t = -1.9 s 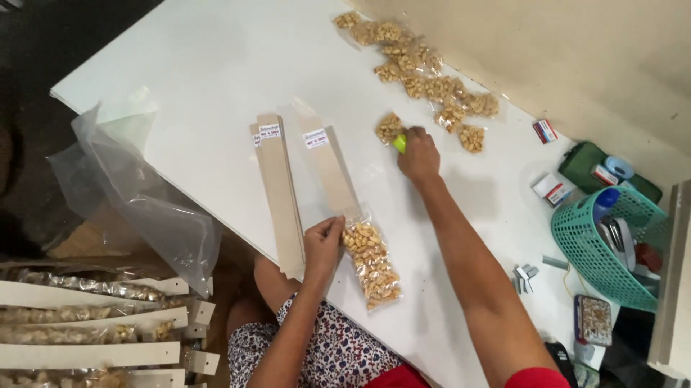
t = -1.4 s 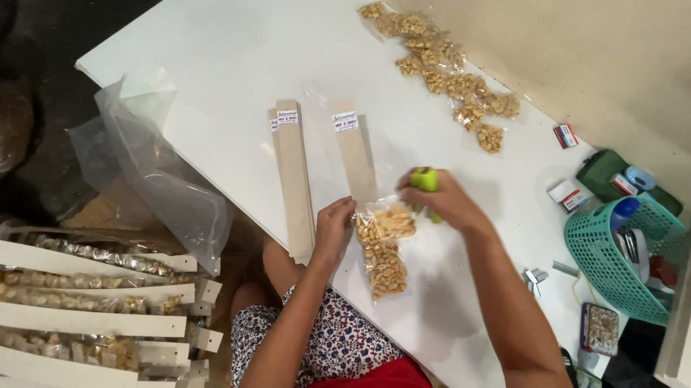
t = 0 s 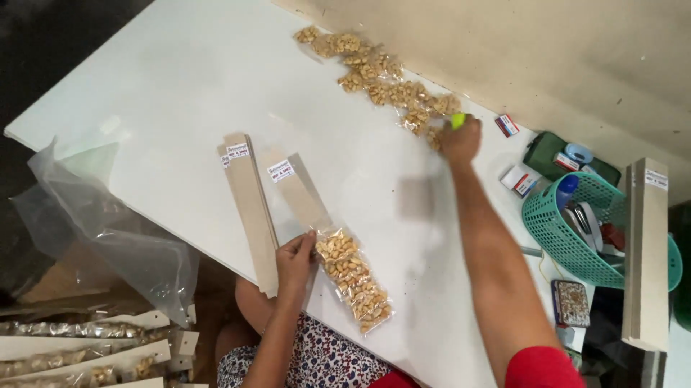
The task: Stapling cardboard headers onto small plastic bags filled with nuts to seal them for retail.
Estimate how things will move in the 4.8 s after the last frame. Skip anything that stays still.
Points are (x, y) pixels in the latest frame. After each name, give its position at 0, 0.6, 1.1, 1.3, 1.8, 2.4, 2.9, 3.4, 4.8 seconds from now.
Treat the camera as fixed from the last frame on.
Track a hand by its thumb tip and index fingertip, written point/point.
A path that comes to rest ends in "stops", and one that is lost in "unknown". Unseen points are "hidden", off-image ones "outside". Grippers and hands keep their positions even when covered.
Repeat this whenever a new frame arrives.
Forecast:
lime green stapler: (458, 121) (367, 219) (360, 185) (347, 188) (417, 107) (357, 212) (356, 180) (343, 159) (418, 216)
labeled cardboard strip with nut bags: (327, 237) (331, 233) (345, 231) (347, 231) (335, 246) (341, 247) (354, 246) (346, 255) (349, 287)
small bag of nuts: (436, 138) (332, 230) (348, 234) (349, 237) (332, 240) hidden hidden hidden hidden
small bag of nuts: (416, 120) (416, 120) (416, 120) (416, 120) (402, 122) (323, 230) (345, 237) (334, 231) (333, 268)
small bag of nuts: hidden hidden hidden hidden hidden (400, 96) (400, 96) (400, 96) (390, 233)
left hand: (314, 236)/(319, 240) (304, 222)/(315, 223) (332, 223)/(336, 222) (333, 226)/(339, 225) (310, 231)/(315, 234) (313, 218)/(317, 217) (336, 214)/(339, 213) (315, 224)/(320, 227) (316, 246)/(311, 238)
right hand: (446, 123)/(462, 118) (345, 236)/(350, 228) (363, 147)/(353, 170) (347, 152)/(338, 174) (399, 119)/(415, 106) (333, 223)/(341, 220) (355, 142)/(350, 164) (319, 159)/(328, 163) (406, 229)/(416, 224)

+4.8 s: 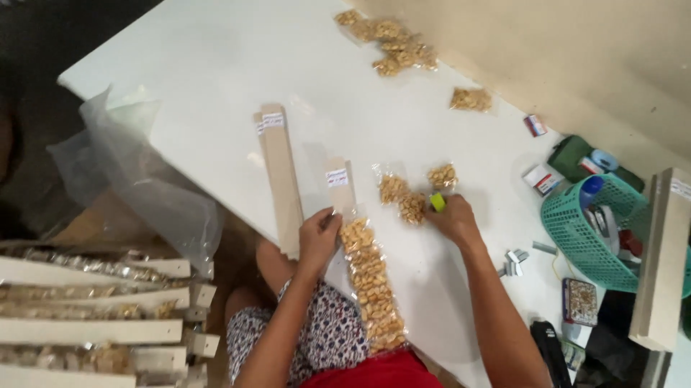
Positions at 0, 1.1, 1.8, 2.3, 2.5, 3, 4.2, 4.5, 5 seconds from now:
lime green stapler: (437, 202) (383, 200) (381, 186) (400, 167) (411, 189) (380, 208) (435, 215) (428, 234) (425, 226)
labeled cardboard strip with nut bags: (365, 259) (363, 259) (374, 262) (370, 265) (368, 264) (368, 268) (66, 363) (39, 367) hidden
small bag of nuts: (412, 208) (347, 231) (367, 235) (359, 236) (349, 235) hidden hidden hidden hidden
small bag of nuts: (392, 189) (392, 189) (392, 189) (392, 189) (386, 207) (345, 229) outside hidden hidden
left hand: (339, 216)/(333, 209) (346, 213)/(352, 215) (358, 218)/(364, 220) (345, 217)/(350, 216) (333, 211)/(334, 209) (344, 205)/(344, 205) outside outside/(96, 364) (303, 228)/(275, 221)
right hand: (424, 212)/(434, 209) (358, 208)/(361, 203) (385, 149)/(375, 168) (375, 166)/(387, 172) (391, 206)/(405, 204) (357, 217)/(362, 213) (429, 183)/(425, 201) (421, 206)/(420, 217) (402, 234)/(412, 236)

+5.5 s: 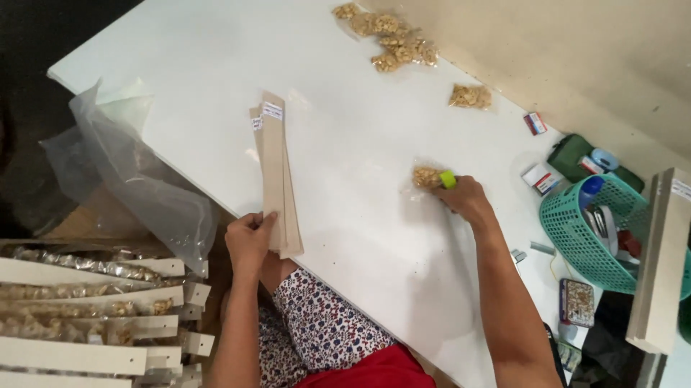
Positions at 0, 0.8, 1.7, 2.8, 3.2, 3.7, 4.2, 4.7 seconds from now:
lime green stapler: (448, 180) (429, 183) (369, 223) (390, 191) (379, 182) (362, 39) (385, 73) (483, 168)
labeled cardboard strip: (274, 172) (262, 176) (270, 172) (356, 127) (350, 118) (325, 144) stops
small bag of nuts: (428, 178) (397, 199) (353, 252) (362, 240) (367, 228) (359, 221) (356, 221) (362, 237)
small bag of nuts: hidden hidden hidden hidden hidden hidden (445, 80) (466, 140)
left hand: (273, 217)/(268, 221) (261, 220)/(264, 220) (259, 214)/(263, 214) (357, 228)/(357, 223) (359, 217)/(358, 212) (344, 213)/(342, 230) (343, 216)/(346, 226) (343, 222)/(336, 210)
right hand: (436, 194)/(445, 196) (407, 189)/(412, 183) (352, 239)/(352, 231) (402, 151)/(384, 175) (375, 149)/(375, 170) (363, 49)/(362, 20) (385, 89)/(378, 57) (464, 176)/(473, 152)

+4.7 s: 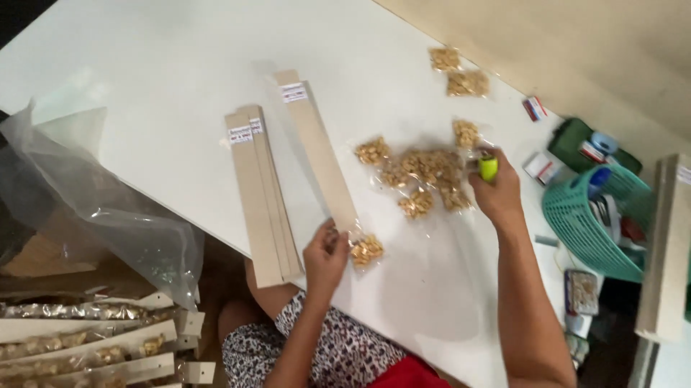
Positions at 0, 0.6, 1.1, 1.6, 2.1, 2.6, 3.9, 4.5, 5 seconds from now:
lime green stapler: (488, 167) (442, 240) (388, 213) (400, 214) (413, 193) (474, 170) (393, 227) (400, 206) (440, 196)
labeled cardboard strip: (321, 156) (318, 164) (328, 167) (370, 154) (347, 159) (329, 171) (328, 158) (391, 147) (343, 185)
small bag of nuts: (416, 203) (413, 260) (367, 260) (384, 265) (390, 266) (371, 252) hidden hidden hidden
small bag of nuts: (443, 165) (443, 165) (443, 165) (443, 165) (443, 165) (443, 165) (362, 238) (385, 248) (371, 253)
left hand: (345, 238)/(335, 223) (341, 246)/(335, 228) (355, 243)/(359, 241) (371, 255)/(374, 249) (372, 255)/(374, 246) (345, 230)/(344, 222) (345, 236)/(349, 229) (377, 239)/(381, 237) (358, 244)/(355, 239)
right hand: (469, 177)/(477, 150) (427, 256)/(429, 232) (372, 237)/(368, 212) (403, 180)/(388, 200) (395, 174)/(400, 183) (466, 170)/(477, 165) (373, 251)/(373, 219) (405, 166)/(394, 179) (421, 197)/(436, 190)

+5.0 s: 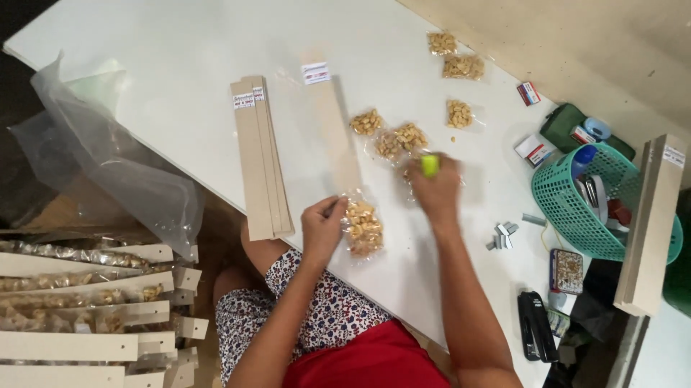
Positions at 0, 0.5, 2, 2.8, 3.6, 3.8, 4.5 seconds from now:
lime green stapler: (430, 165) (416, 181) (385, 162) (429, 191) (402, 168) (398, 167) (438, 189)
labeled cardboard strip: (336, 145) (339, 148) (371, 139) (335, 169) (386, 161) (386, 161) (349, 182)
small bag of nuts: (415, 175) (375, 219) (373, 211) (352, 220) hidden hidden hidden
small bag of nuts: hidden hidden (423, 190) (397, 211) (377, 213) (377, 214) (362, 215)
small bag of nuts: (444, 172) (444, 172) (444, 172) (444, 172) (444, 172) (444, 172) (426, 180)
left hand: (347, 201)/(345, 199) (343, 194)/(344, 191) (364, 192)/(370, 192) (336, 199)/(339, 194) (375, 199)/(376, 198) (376, 196)/(377, 195) (352, 195)/(350, 196)
right hand: (411, 164)/(426, 160) (392, 198)/(391, 187) (378, 120)/(378, 142) (410, 204)/(411, 190) (403, 122)/(398, 140) (408, 121)/(396, 139) (434, 200)/(444, 180)

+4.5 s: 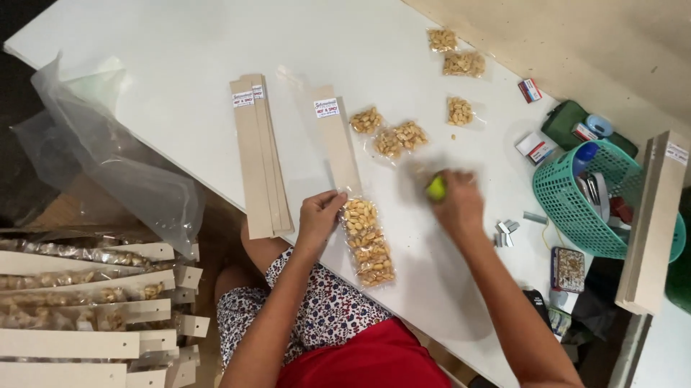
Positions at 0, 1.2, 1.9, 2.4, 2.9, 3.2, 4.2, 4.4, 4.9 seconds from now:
lime green stapler: (436, 188) (384, 161) (423, 130) (398, 196) (404, 157) (381, 155) (385, 182) (380, 181) (369, 150)
labeled cardboard strip: (347, 181) (362, 177) (339, 192) (347, 189) (359, 187) (371, 183) (352, 205) (354, 204) (367, 203)
small bag of nuts: (423, 179) (369, 210) (351, 208) hidden hidden hidden hidden hidden hidden
small bag of nuts: (410, 135) (410, 135) (409, 154) (355, 197) (363, 196) (372, 202) hidden hidden hidden
small bag of nuts: (389, 143) (389, 143) (389, 143) (389, 143) (389, 143) (377, 160) (350, 199) (351, 198) (365, 199)
left hand: (349, 194)/(348, 194) (354, 194)/(362, 197) (329, 193)/(331, 191) (331, 186)/(338, 183) (352, 180)/(356, 183) (362, 183)/(366, 186) (329, 175)/(342, 185) (338, 181)/(343, 181) (350, 185)/(357, 184)
right hand: (432, 199)/(442, 178) (372, 115)/(378, 135) (406, 143)/(422, 133) (370, 196)/(375, 193) (401, 123)/(392, 140) (383, 107)/(367, 129) (362, 197)/(360, 175) (358, 198)/(362, 178) (372, 108)/(360, 132)

